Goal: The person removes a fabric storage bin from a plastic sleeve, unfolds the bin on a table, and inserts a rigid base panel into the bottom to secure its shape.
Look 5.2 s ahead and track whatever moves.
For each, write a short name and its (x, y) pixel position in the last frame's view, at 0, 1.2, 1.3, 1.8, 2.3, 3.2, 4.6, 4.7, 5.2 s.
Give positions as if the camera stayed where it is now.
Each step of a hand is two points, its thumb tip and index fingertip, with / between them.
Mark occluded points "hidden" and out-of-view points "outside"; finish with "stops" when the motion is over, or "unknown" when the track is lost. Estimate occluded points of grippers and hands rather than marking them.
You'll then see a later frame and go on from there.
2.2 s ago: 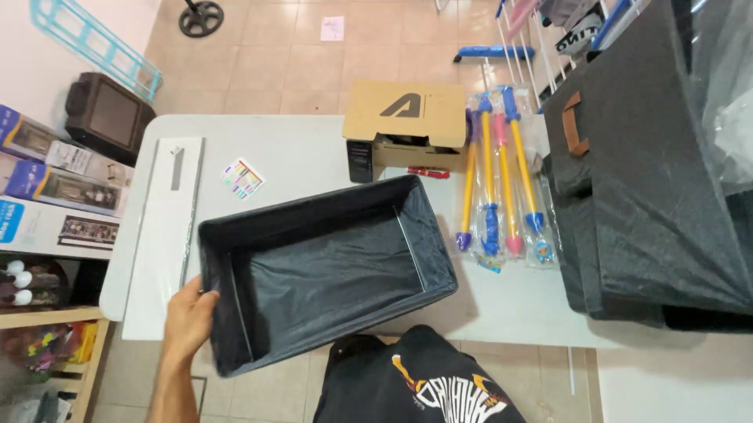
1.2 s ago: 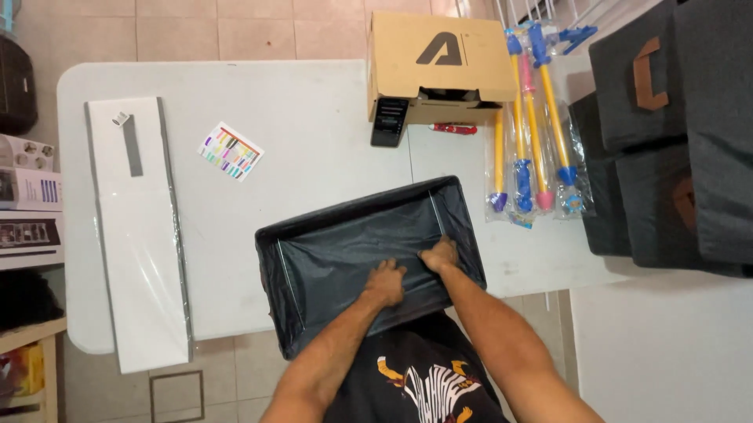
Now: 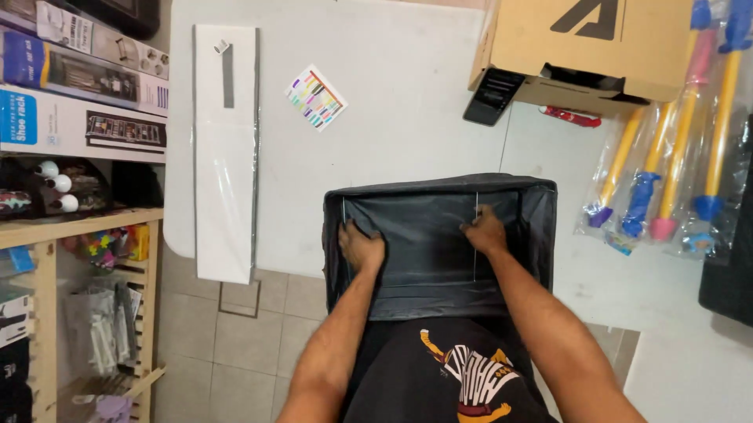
left hand: (379, 235)/(355, 221) (405, 247)/(411, 245) (408, 248)/(410, 241) (402, 268)/(397, 260) (382, 185)/(382, 170) (415, 257)/(414, 250) (350, 203)/(352, 203) (341, 205)/(348, 202) (315, 243)/(331, 244)
right hand: (462, 228)/(474, 213) (456, 254)/(475, 229) (456, 257)/(470, 240) (471, 294)/(479, 296) (529, 300)/(538, 310) (444, 222)/(414, 242) (457, 226)/(413, 237) (458, 225)/(415, 233) (463, 224)/(416, 227)

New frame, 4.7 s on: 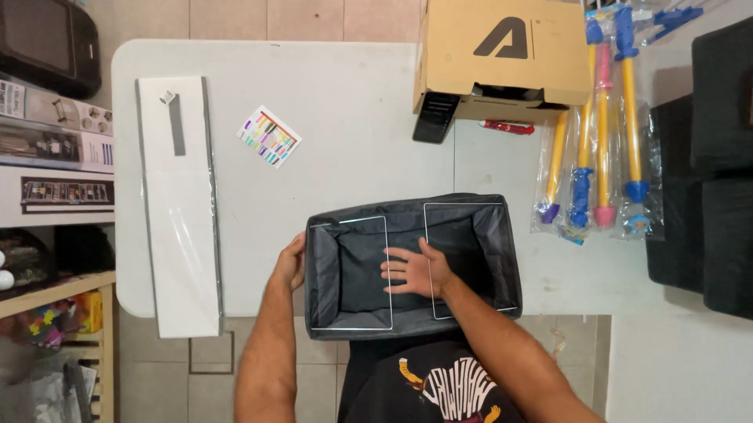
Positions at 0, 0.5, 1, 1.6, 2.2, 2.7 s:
dark gray fabric storage bin with wire supports: (412, 267) (410, 264) (412, 247) (409, 243) (402, 245) (394, 240)
left hand: (308, 235)/(314, 232) (286, 278)/(302, 277) (323, 280)/(312, 281) (414, 300)/(419, 287) (423, 305)/(431, 293) (407, 311)/(402, 301)
right hand: (424, 238)/(384, 253) (428, 236)/(385, 246) (423, 234)/(382, 234) (426, 231)/(383, 229) (485, 265)/(488, 258) (469, 246)/(474, 255)

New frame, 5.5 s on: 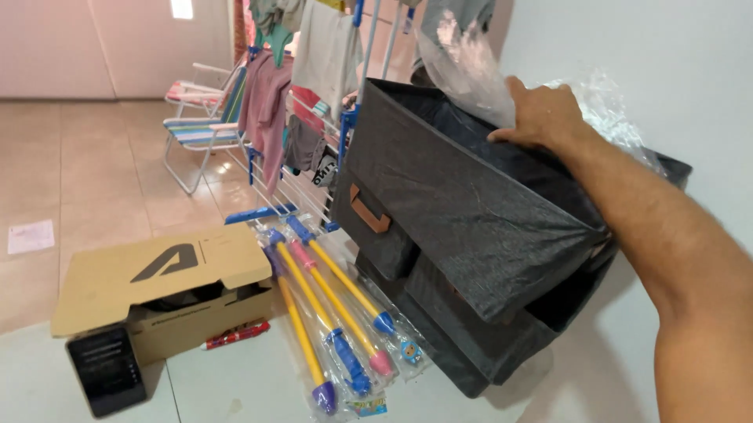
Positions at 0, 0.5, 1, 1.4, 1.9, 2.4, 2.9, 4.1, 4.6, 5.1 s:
clear plastic sleeve: (518, 88) (610, 267) outside outside outside outside outside outside outside outside

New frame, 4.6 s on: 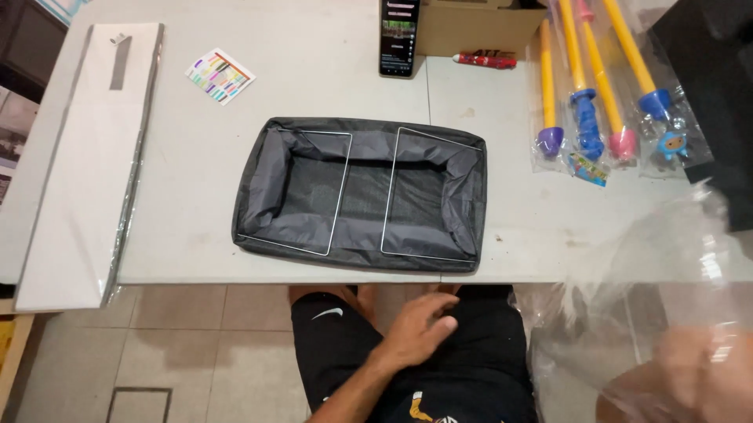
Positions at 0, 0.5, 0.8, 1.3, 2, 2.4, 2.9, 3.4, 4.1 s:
dark gray fabric storage bin with wire supports: (361, 194) (361, 194) (361, 194) (358, 206) (355, 225) (368, 256) (420, 296) (469, 310) (465, 317)
clear plastic sleeve: (635, 305) (552, 296) (393, 214) (166, 175) (252, 128) (252, 128) (252, 128) (252, 128) (270, 137)
left hand: (451, 318)/(455, 299) (426, 288)/(428, 238) (252, 217)/(236, 197) (229, 262)/(213, 263) (328, 305)/(325, 296) (378, 324)/(379, 318) (460, 375)/(457, 354) unknown

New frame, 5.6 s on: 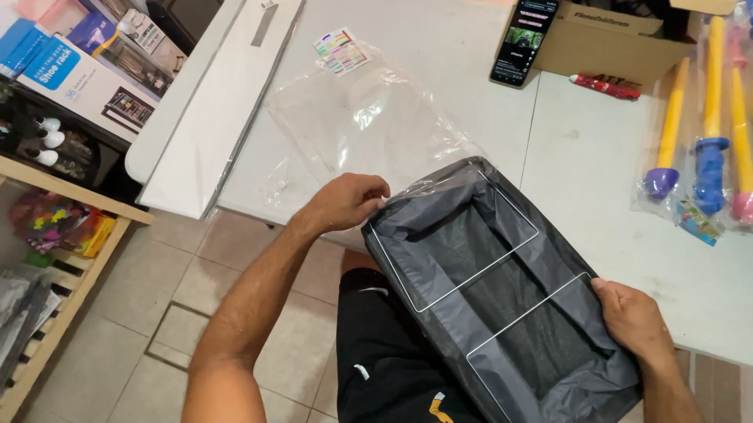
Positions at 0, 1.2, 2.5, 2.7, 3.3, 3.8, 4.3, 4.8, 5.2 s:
dark gray fabric storage bin with wire supports: (508, 303) (507, 279) (506, 266) (510, 261) (505, 258) (475, 263) (433, 274) stops
clear plastic sleeve: (371, 127) (357, 120) (375, 111) (380, 103) (378, 106) (378, 92) (441, 102) (473, 131) (464, 128)
left hand: (380, 202)/(384, 202) (368, 205)/(366, 202) (389, 210)/(380, 200) (379, 182)/(376, 178) (384, 184)/(381, 174) (372, 173)/(358, 169) (368, 193)/(342, 165) (368, 192)/(342, 164) (349, 154)/(342, 162)
right hand: (599, 281)/(601, 311) (602, 270)/(611, 305) (605, 268)/(613, 288) (607, 270)/(612, 289) (601, 265)/(609, 285) (567, 280)/(571, 309) (524, 239)/(528, 255) (475, 153)/(476, 152) (474, 162)/(473, 164)

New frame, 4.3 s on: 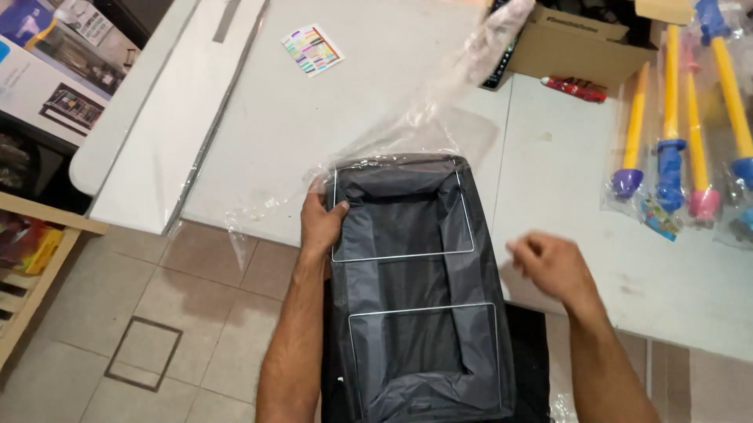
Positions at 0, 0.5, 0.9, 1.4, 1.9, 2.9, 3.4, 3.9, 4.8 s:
dark gray fabric storage bin with wire supports: (418, 286) (416, 291) (415, 290) (414, 295) (408, 297) (413, 291) (416, 288) (417, 283) (409, 290)
clear plastic sleeve: (424, 112) (456, 140) (446, 137) (443, 153) (430, 162) (388, 112) (389, 119) (395, 118) (396, 157)
left hand: (349, 204)/(321, 175) (348, 203)/(319, 173) (328, 164)/(319, 171) (331, 194)/(320, 178) (335, 175)/(306, 173) (339, 152)/(323, 123) (331, 197)/(328, 185) (333, 157)/(336, 154) (338, 222)/(332, 204)
right hand: (508, 248)/(511, 263) (455, 160)/(455, 158) (454, 169)/(454, 171) (453, 184)/(452, 186) (452, 199)/(451, 191) (450, 198)/(450, 191) (455, 195)/(453, 190) (464, 194)/(460, 187) (472, 234)/(465, 230)

